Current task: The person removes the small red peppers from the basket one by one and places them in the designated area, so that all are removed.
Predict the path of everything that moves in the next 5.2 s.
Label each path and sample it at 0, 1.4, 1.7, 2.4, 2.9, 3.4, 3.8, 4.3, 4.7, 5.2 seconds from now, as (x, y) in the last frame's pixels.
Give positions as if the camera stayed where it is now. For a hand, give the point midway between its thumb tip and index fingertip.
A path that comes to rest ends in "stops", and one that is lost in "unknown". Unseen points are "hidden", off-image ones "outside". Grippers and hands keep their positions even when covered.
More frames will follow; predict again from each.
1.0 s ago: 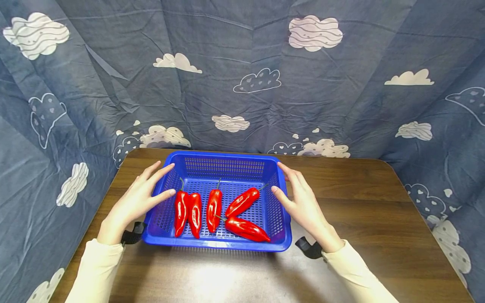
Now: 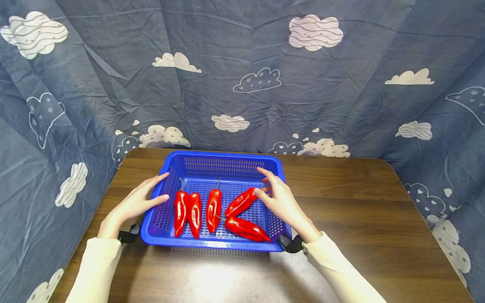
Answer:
red pepper: (242, 202) (242, 202) (239, 203) (234, 202) (231, 202) (229, 202) (226, 199) (231, 194) (238, 193) (248, 192)
right hand: (263, 179) (256, 183) (253, 185) (246, 189) (239, 191) (237, 191) (236, 186) (237, 182) (241, 180) (251, 177)

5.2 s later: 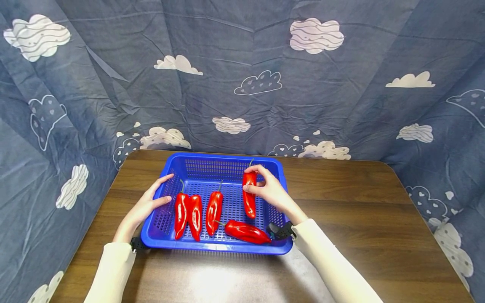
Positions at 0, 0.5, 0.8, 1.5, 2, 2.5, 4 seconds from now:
red pepper: (249, 194) (262, 193) (270, 192) (288, 191) (295, 192) (299, 198) (299, 205)
right hand: (252, 179) (265, 177) (273, 176) (291, 176) (298, 178) (302, 183) (301, 191)

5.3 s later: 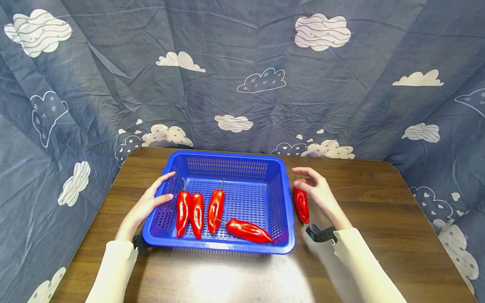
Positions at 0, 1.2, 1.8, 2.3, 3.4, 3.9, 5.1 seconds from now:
red pepper: (249, 231) (249, 231) (249, 231) (249, 231) (249, 236) (248, 237) (249, 211)
right hand: (300, 176) (262, 186) (250, 201) (246, 213) (246, 232) (246, 232) (251, 201)

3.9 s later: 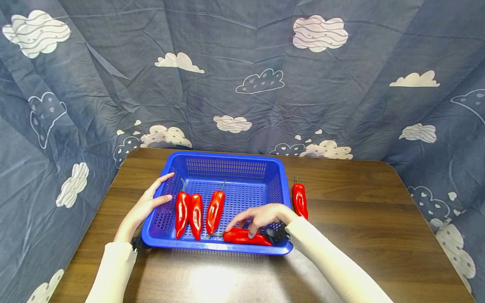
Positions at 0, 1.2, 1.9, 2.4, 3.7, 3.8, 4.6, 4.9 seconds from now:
red pepper: (247, 237) (248, 212) (260, 202) (267, 198) (296, 196) (298, 196) (312, 201) (315, 202)
right hand: (245, 233) (250, 202) (263, 191) (272, 186) (303, 183) (305, 184) (320, 188) (324, 190)

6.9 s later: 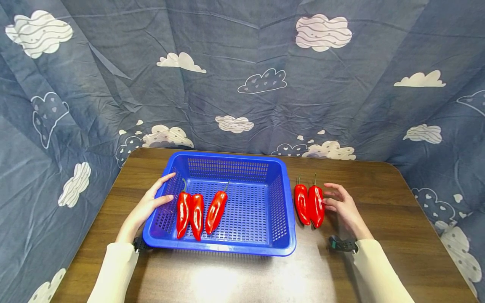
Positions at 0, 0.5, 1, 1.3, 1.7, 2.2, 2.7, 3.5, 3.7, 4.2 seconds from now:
right hand: (329, 192) (327, 186) (314, 180) (304, 178) (286, 177) (264, 180) (252, 182) (235, 189) (234, 192) (227, 198)

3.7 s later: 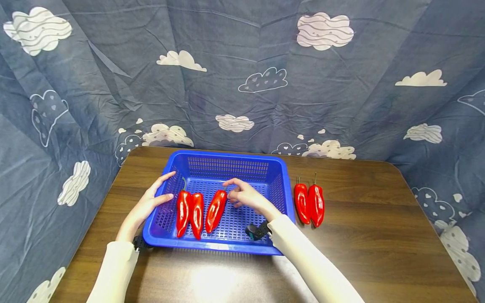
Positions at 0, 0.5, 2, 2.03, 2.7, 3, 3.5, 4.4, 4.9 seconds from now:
red pepper: (217, 210) (216, 211) (215, 211) (215, 211) (220, 205) (226, 201) (238, 196) (266, 192) (281, 192)
right hand: (234, 191) (227, 197) (225, 195) (225, 195) (228, 188) (232, 184) (243, 178) (270, 173) (286, 173)

